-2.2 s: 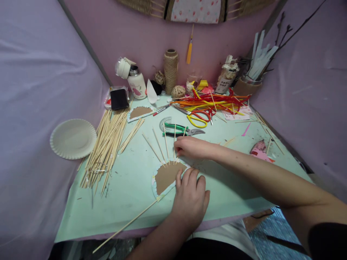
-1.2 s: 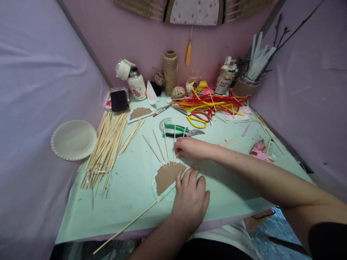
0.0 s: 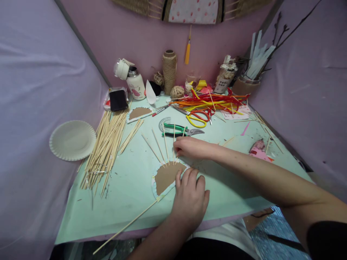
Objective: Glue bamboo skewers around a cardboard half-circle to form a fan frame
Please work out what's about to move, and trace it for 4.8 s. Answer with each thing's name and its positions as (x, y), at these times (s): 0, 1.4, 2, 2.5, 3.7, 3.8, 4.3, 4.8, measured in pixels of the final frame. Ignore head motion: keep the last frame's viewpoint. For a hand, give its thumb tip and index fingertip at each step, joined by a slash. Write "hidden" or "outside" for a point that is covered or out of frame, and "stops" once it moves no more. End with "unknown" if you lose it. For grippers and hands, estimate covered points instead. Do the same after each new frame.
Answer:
cardboard half-circle fan frame with skewer ribs: (168, 178) (168, 178) (168, 178) (167, 177) (174, 172) (172, 175) (172, 175) (169, 174)
left hand: (204, 188)/(204, 180) (205, 188)/(204, 180) (205, 188)/(204, 180) (205, 188)/(204, 181) (182, 185)/(176, 170) (173, 184)/(165, 166) (169, 180)/(162, 164) (168, 180)/(159, 164)
right hand: (178, 154)/(178, 155) (178, 154)/(178, 155) (178, 154)/(178, 154) (194, 140)/(190, 137) (202, 152)/(201, 150) (197, 161)/(196, 155) (187, 171)/(186, 166) (185, 169)/(183, 163)

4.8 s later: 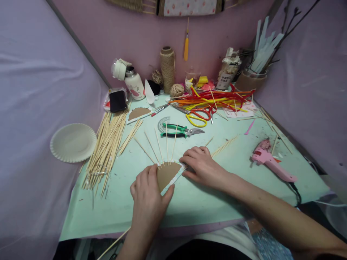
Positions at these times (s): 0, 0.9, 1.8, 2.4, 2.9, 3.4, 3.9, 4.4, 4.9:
pink hot glue gun: (268, 159) (268, 159) (268, 159) (266, 155) (283, 152) (217, 156) (189, 166) stops
short bamboo skewer: hidden (222, 148) (225, 172) (202, 182) (202, 184) (188, 203) (205, 208) stops
left hand: (166, 182)/(156, 166) (216, 197)/(218, 193) (208, 190)/(213, 189) (213, 190)/(210, 198) (213, 192)/(210, 200) (193, 209)/(200, 218) (195, 211)/(200, 212) stops
right hand: (184, 170)/(181, 164) (226, 147)/(222, 150) (228, 177)/(225, 179) (261, 158)/(268, 151) (279, 158)/(280, 155) (221, 164)/(216, 173) (196, 171)/(210, 191) stops

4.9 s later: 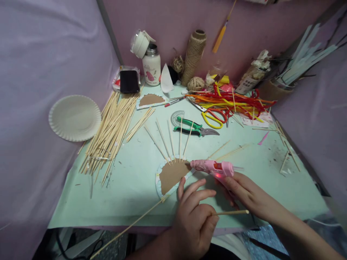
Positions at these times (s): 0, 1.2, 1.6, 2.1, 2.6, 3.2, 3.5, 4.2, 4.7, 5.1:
cardboard half-circle fan frame with skewer ribs: (173, 176) (173, 175) (173, 175) (174, 176) (174, 176) (174, 176) (174, 176) (173, 176) (173, 175) (179, 171)
pink hot glue gun: (215, 168) (217, 164) (233, 161) (271, 168) (277, 159) stops
short bamboo skewer: (222, 213) (224, 213) (221, 213) (221, 191) (226, 167) (194, 144) stops
left hand: (212, 214)/(215, 217) (212, 214)/(217, 217) (211, 214)/(217, 217) (218, 201)/(219, 213) (212, 193)/(215, 193) (218, 205)/(220, 208) (218, 206)/(220, 209) (211, 196)/(214, 193) (211, 197)/(214, 195) (183, 183)/(179, 172)
right hand: (220, 175)/(228, 198) (220, 171)/(228, 194) (234, 168)/(240, 185) (270, 170)/(279, 167) (230, 151)/(227, 160) (193, 133)/(199, 136) (194, 133)/(199, 135) (192, 133)/(198, 134) (191, 138)/(200, 142) (199, 148)/(193, 147)

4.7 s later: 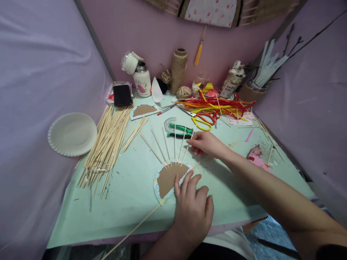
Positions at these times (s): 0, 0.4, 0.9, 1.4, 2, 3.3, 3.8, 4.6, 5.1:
cardboard half-circle fan frame with skewer ribs: (170, 179) (175, 175) (174, 176) (170, 176) stops
left hand: (206, 195)/(209, 193) (180, 185)/(175, 175) (173, 183)/(164, 173) (171, 182)/(162, 173) (172, 182)/(162, 174) stops
right hand: (184, 142)/(192, 145) (192, 150)/(186, 150) (185, 153)/(184, 153) (180, 155)/(180, 155) stops

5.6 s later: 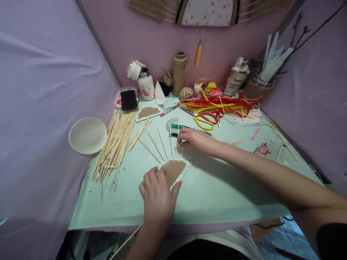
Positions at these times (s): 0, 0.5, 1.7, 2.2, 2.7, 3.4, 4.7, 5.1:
short bamboo skewer: (183, 151) (186, 146) stops
right hand: (181, 145)/(179, 146) (178, 150)/(177, 153) (180, 157)/(181, 154) stops

